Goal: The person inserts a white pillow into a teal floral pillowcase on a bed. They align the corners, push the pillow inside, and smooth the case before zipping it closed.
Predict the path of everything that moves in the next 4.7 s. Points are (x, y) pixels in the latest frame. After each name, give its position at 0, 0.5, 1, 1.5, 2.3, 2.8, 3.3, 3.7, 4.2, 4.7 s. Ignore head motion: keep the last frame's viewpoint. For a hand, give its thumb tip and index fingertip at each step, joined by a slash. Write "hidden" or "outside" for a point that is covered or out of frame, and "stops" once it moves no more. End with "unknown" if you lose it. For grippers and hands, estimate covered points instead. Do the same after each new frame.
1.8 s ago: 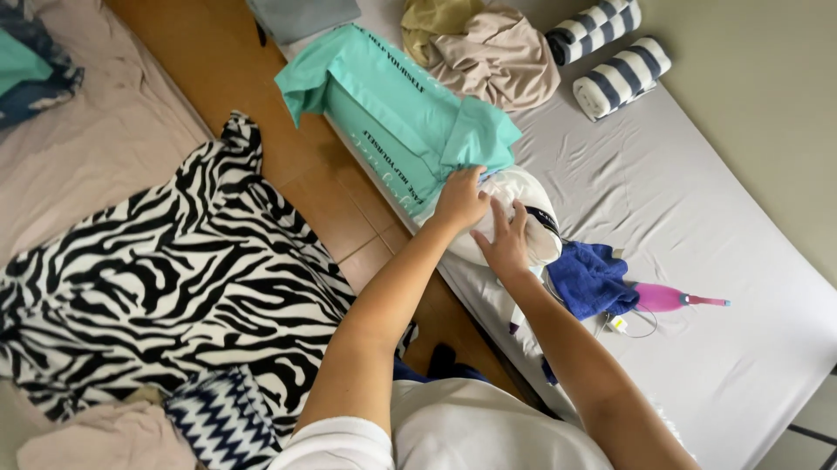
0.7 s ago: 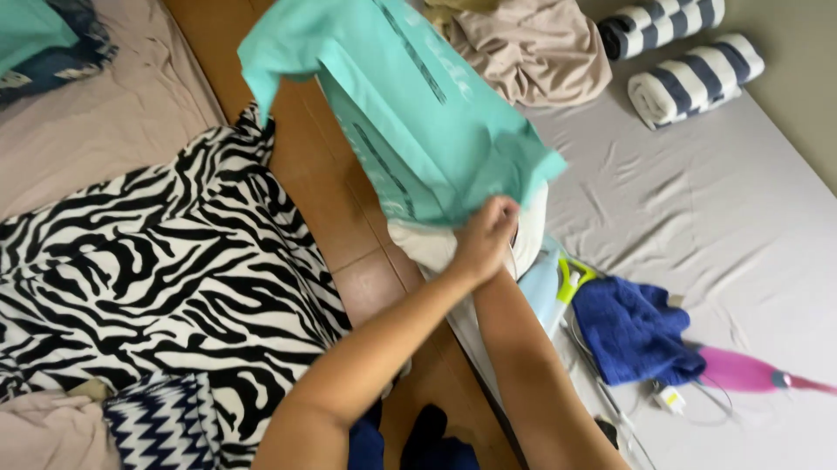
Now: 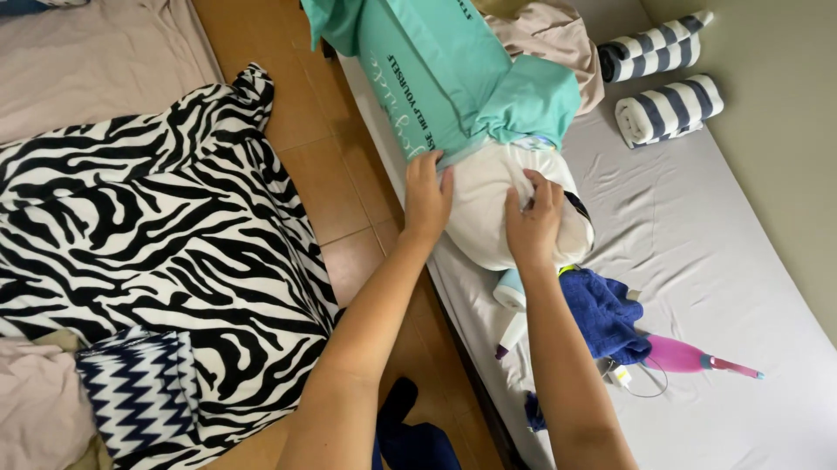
white pillow: (490, 189) (503, 214) (464, 241) (492, 230) (504, 219) (507, 224) (530, 211) (477, 208) (470, 208) (478, 201)
teal floral pillowcase: (438, 72) (453, 78) (455, 86) (468, 89) (472, 97) (484, 106) (459, 84) (440, 77) (387, 83) (389, 90)
left hand: (448, 168)/(442, 155) (485, 166)/(481, 170) (566, 183)/(566, 191) (498, 196)/(499, 185) (437, 185)/(437, 178) (441, 202)/(440, 193) (469, 170)/(471, 172) (410, 156)/(410, 163) (387, 191)/(387, 196) (457, 173)/(448, 157)
right hand: (516, 192)/(529, 174) (491, 205)/(528, 194) (538, 199)/(543, 200) (534, 213)/(542, 217) (430, 254)/(438, 263) (454, 252)/(470, 268) (486, 211)/(495, 215) (426, 174)/(427, 177) (392, 180)/(395, 172) (438, 210)/(435, 200)

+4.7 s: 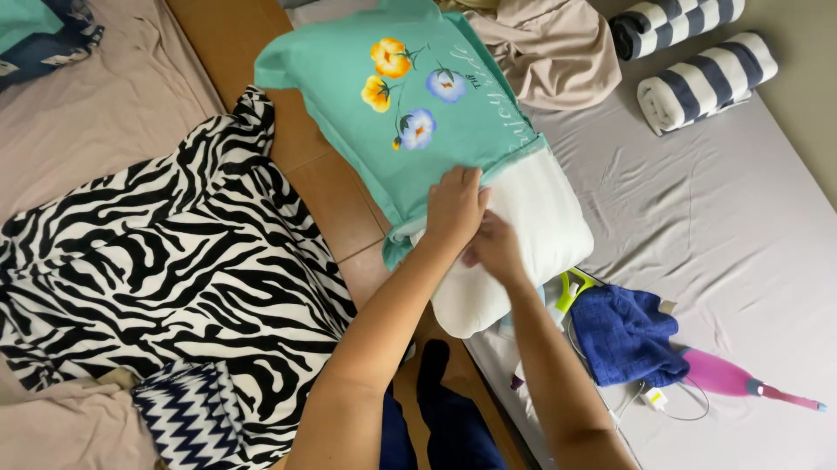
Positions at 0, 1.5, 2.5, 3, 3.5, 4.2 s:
white pillow: (517, 215) (507, 223) (445, 214) (365, 219) (332, 227) (376, 234)
teal floral pillowcase: (405, 111) (411, 123) (372, 94) (468, 255) (519, 163) (489, 261)
left hand: (489, 192)/(478, 175) (493, 199)/(484, 180) (355, 141)/(359, 138) (452, 190)/(432, 133) (417, 188)/(413, 146) (441, 203)/(458, 188)
right hand: (473, 229)/(469, 217) (593, 231)/(574, 239) (512, 175)/(512, 139) (508, 97)/(500, 125) (491, 179)/(488, 173) (528, 177)/(514, 172)

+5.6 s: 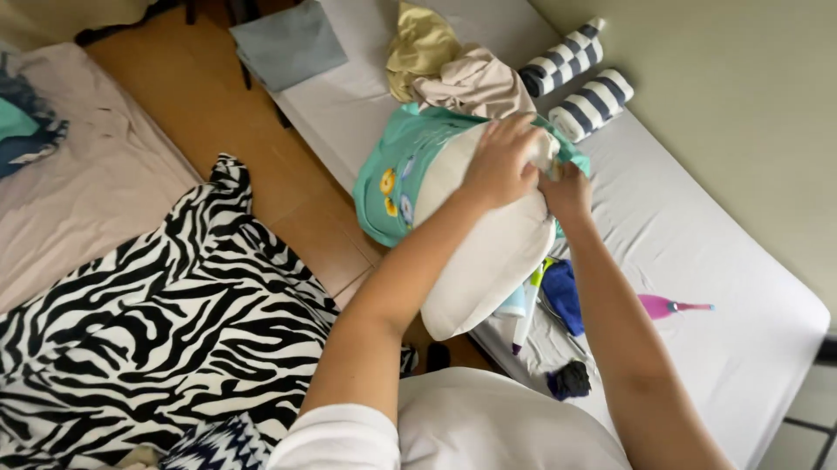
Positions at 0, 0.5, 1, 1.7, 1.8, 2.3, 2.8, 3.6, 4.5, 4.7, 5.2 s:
white pillow: (481, 225) (491, 242) (499, 250) (447, 208) (442, 208) (447, 181) (453, 167) (439, 160) (463, 166) (476, 169) (489, 185)
teal floral pillowcase: (412, 163) (435, 154) (432, 159) (466, 102) (461, 99) (499, 102) (506, 89) (497, 93) (522, 91) (518, 101) (455, 160)
left hand: (535, 164)/(546, 137) (520, 215)/(528, 202) (535, 207)/(541, 186) (489, 213)/(479, 159) (474, 198)/(467, 147) (476, 158)/(493, 137) (474, 144)/(482, 127) (472, 148)/(465, 113) (494, 202)/(510, 146) (495, 196)/(513, 160) (522, 216)/(529, 205)
right hand: (541, 169)/(558, 173) (529, 186)/(534, 187) (536, 203)/(540, 185) (480, 140)/(474, 119) (484, 137)/(485, 120) (509, 160)/(515, 153) (518, 149)/(517, 146) (488, 136)/(493, 130) (517, 152)/(517, 151) (531, 170)/(528, 168) (521, 211)/(532, 213)

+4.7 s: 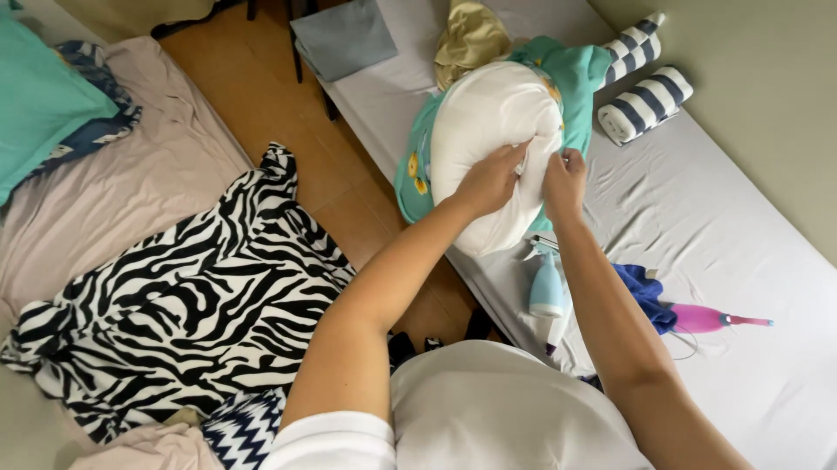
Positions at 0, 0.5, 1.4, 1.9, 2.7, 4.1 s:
white pillow: (494, 150) (509, 170) (524, 175) (534, 204) (533, 192) (476, 147)
teal floral pillowcase: (543, 85) (475, 142) (463, 129) (473, 155) (471, 151) (520, 115)
left hand: (513, 178)/(532, 142) (541, 203)/(549, 192) (544, 192)/(550, 168) (565, 204)/(571, 183) (544, 198)/(552, 189) (508, 147)/(497, 134)
right hand: (552, 155)/(549, 154) (538, 194)/(550, 198) (584, 163)/(601, 169) (573, 194)/(586, 185) (578, 160)/(589, 178) (516, 150)/(520, 139)

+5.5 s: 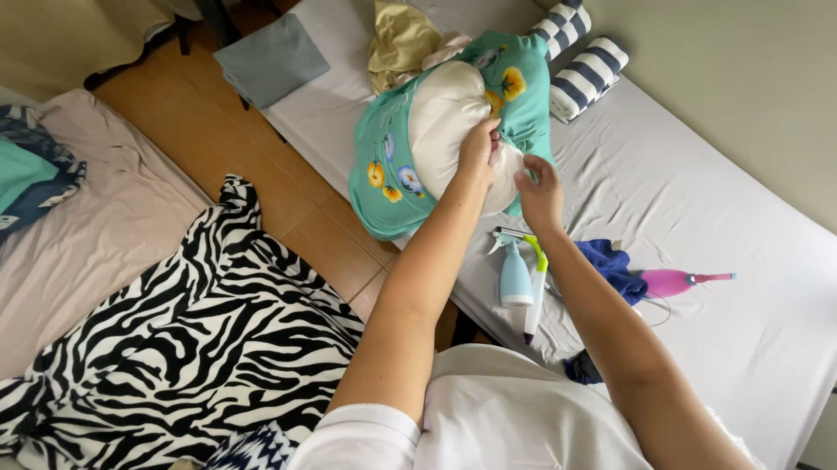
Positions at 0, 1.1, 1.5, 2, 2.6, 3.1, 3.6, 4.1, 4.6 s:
white pillow: (458, 133) (365, 151) (377, 151) (399, 118) (459, 138) (480, 160) (478, 151) (487, 178) (486, 188)
teal floral pillowcase: (451, 137) (424, 110) (438, 102) (471, 83) (443, 152) (444, 162) (437, 158) (439, 173) (437, 178)
left hand: (495, 118)/(496, 122) (371, 115)/(373, 127) (383, 126)/(391, 135) (423, 158)/(413, 143) (473, 166)/(482, 158) (500, 207)/(505, 211) (483, 147)/(464, 132) (504, 185)/(495, 179) (501, 200)/(495, 194)
right hand: (518, 175)/(525, 156) (413, 175)/(420, 146) (425, 185)/(437, 164) (457, 135)/(473, 138) (484, 182)/(500, 187) (491, 202)/(505, 216) (495, 199)/(502, 214) (518, 209)/(521, 219) (530, 200)/(535, 206)

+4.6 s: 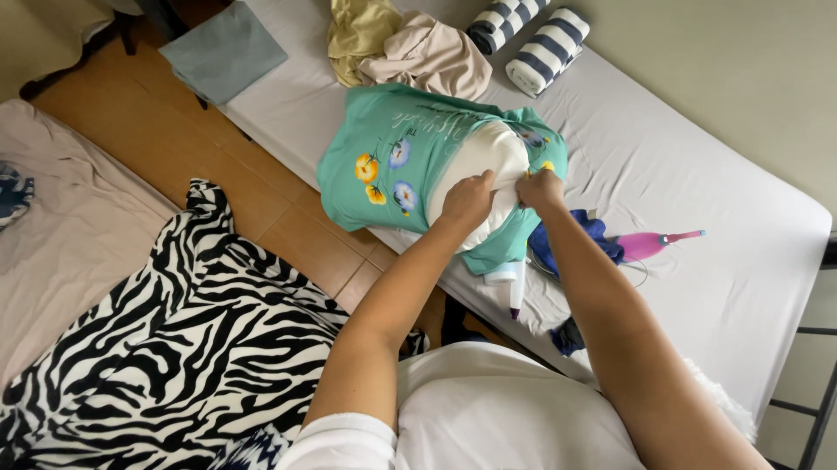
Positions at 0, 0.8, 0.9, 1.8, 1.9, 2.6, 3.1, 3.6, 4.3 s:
white pillow: (479, 176) (478, 189) (477, 196) (455, 261) (445, 270) (465, 213) (469, 218) (474, 200) hidden
teal floral pillowcase: (425, 163) (420, 179) (421, 181) (404, 173) (402, 178) (381, 211) (390, 212) (396, 191) (424, 190)
left hand: (495, 188)/(488, 182) (503, 204)/(486, 196) (501, 192)/(499, 178) (488, 221)/(491, 194) (490, 227)/(491, 200) (466, 237)/(471, 237) (454, 268)/(470, 258) (478, 235)/(489, 236) (455, 254)/(454, 256)
right hand: (523, 180)/(528, 186) (519, 178)/(512, 185) (516, 180)/(513, 188) (468, 197)/(469, 208) (455, 205)/(456, 218) (487, 232)/(496, 245) (477, 278)/(478, 282) (488, 251)/(488, 251) (471, 247)/(457, 253)

